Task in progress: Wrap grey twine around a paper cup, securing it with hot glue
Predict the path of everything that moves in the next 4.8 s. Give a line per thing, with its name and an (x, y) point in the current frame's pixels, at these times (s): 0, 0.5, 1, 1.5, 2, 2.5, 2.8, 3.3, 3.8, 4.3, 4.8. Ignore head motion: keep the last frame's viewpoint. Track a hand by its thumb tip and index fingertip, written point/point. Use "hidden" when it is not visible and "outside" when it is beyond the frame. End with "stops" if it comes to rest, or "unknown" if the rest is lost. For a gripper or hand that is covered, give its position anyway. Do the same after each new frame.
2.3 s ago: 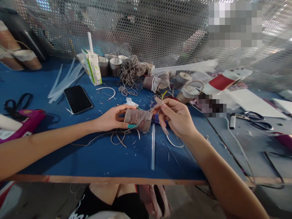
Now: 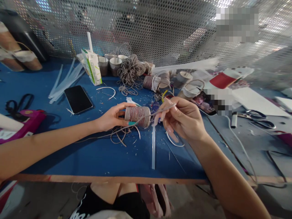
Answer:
twine-wrapped paper cup: (138, 116) (139, 119) (138, 116) (137, 115) (138, 117) (140, 121) (140, 123) (140, 126) stops
grey twine strand: (124, 128) (121, 132) (125, 130) (126, 131) (121, 132) (119, 135) (120, 133) (127, 116) stops
left hand: (131, 125)/(135, 107) (131, 128)/(136, 110) (132, 124)/(135, 107) (133, 121)/(134, 106) (133, 125)/(136, 108) (132, 131)/(138, 112) (132, 133)/(139, 113) (131, 136)/(139, 115) (130, 137)/(139, 116) stops
right hand: (170, 104)/(166, 113) (167, 102)/(164, 109) (173, 106)/(169, 114) (180, 108)/(177, 117) (171, 102)/(169, 109) (168, 101)/(166, 108) (165, 94)/(163, 105) (158, 95)/(161, 102) (158, 98)/(163, 102) (160, 98)/(166, 102) (158, 99)/(164, 103)

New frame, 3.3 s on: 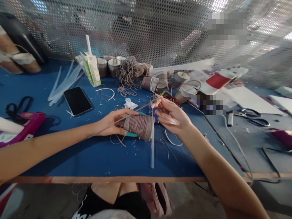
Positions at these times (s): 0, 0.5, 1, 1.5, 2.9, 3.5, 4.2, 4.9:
twine-wrapped paper cup: (139, 126) (139, 127) (139, 127) (139, 128) (123, 100) (114, 93) stops
grey twine strand: (126, 117) (127, 117) (127, 115) (127, 115) (122, 130) (121, 128) (120, 128) (114, 130)
left hand: (131, 136)/(138, 116) (129, 137)/(138, 117) (128, 137)/(136, 116) (129, 138)/(136, 117) (123, 108)/(118, 88) (97, 82)/(101, 84) (95, 82)/(96, 78) (87, 67)/(90, 70)
right hand: (156, 96)/(159, 102) (156, 98)/(161, 102) (158, 99)/(164, 102) (156, 100)/(162, 103) (158, 105)/(163, 93) (163, 99)/(167, 92) (165, 97)/(170, 89) (162, 99)/(166, 90)

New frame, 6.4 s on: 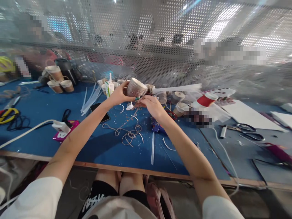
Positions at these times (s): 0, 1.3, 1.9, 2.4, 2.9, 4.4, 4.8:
twine-wrapped paper cup: (136, 89) (134, 90) (135, 91) (135, 89) (131, 88) (136, 89) (136, 91)
left hand: (135, 100)/(134, 85) (136, 101)/(133, 91) (142, 102)/(134, 90) (139, 102)/(136, 92) (137, 99)/(130, 86) (138, 101)/(135, 90) (140, 102)/(133, 90)
right hand: (138, 101)/(138, 103) (142, 99)/(141, 105) (143, 96)/(141, 100) (147, 93)/(146, 99) (146, 95)/(145, 103) (144, 100)/(142, 105) (142, 101)/(140, 107)

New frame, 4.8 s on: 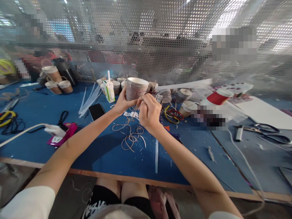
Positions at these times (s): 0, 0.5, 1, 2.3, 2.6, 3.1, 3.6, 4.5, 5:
twine-wrapped paper cup: (136, 89) (136, 89) (144, 90) (139, 90) (138, 89) (138, 91) (141, 91) (140, 97) (142, 105)
left hand: (141, 101)/(133, 88) (145, 101)/(132, 85) (138, 105)/(141, 83) (137, 105)/(137, 89) (137, 105)/(136, 87) (139, 107)/(137, 89) (143, 107)/(139, 87) (136, 105)/(139, 91) (136, 112)/(142, 103)
right hand: (143, 101)/(140, 108) (142, 101)/(138, 108) (148, 99)/(141, 104) (145, 102)/(139, 110) (146, 102)/(138, 110) (140, 105)/(136, 113) (143, 104)/(137, 113) (154, 85)/(161, 105) (149, 88)/(156, 104)

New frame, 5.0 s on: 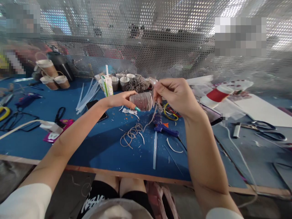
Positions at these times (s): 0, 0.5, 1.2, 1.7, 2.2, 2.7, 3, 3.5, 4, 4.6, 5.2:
twine-wrapped paper cup: (142, 101) (144, 110) (145, 111) (146, 111) (145, 109) (147, 113) (147, 113) (148, 109) (140, 82) (129, 71) (133, 79)
left hand: (135, 108)/(142, 99) (134, 116)/(147, 105) (135, 117)/(150, 107) (136, 118)/(150, 103) (136, 116)/(148, 105) (136, 119)/(151, 107) (137, 120)/(152, 107) (137, 119)/(151, 104) (132, 94)/(134, 84) (119, 71)/(129, 75) (124, 79)/(132, 81)
right hand: (149, 82)/(156, 100) (146, 86)/(156, 98) (149, 81)/(157, 95) (154, 82)/(158, 95) (156, 80)/(160, 96) (152, 81)/(157, 96) (150, 83)/(155, 96) (150, 86)/(151, 97) (148, 86)/(150, 97) (145, 81)/(149, 95) (146, 79)/(152, 95)

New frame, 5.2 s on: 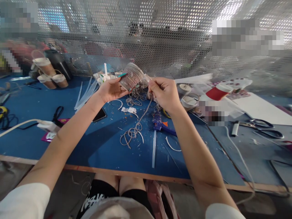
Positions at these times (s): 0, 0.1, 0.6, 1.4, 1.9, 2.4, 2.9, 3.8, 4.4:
twine-wrapped paper cup: (131, 77) (132, 78) (135, 82) (140, 93) (142, 97) (144, 99) (147, 105) (151, 108) (147, 106)
grey twine strand: (135, 130) (135, 130) (135, 130) (135, 130) (136, 130) (136, 130) (137, 130) (142, 132) (141, 134)
left hand: (123, 78)/(130, 79) (123, 80)/(131, 79) (127, 84)/(132, 83) (138, 96)/(138, 89) (140, 105)/(142, 91) (140, 108)/(147, 91) (137, 112)/(151, 95) (139, 112)/(156, 97) (137, 109)/(155, 91)
right hand: (145, 77)/(151, 93) (145, 77)/(151, 93) (143, 77)/(150, 95) (142, 84)/(152, 99) (144, 83)/(155, 97) (147, 81)/(156, 95) (150, 82)/(160, 96) (161, 87)/(172, 98) (171, 80)/(177, 89)

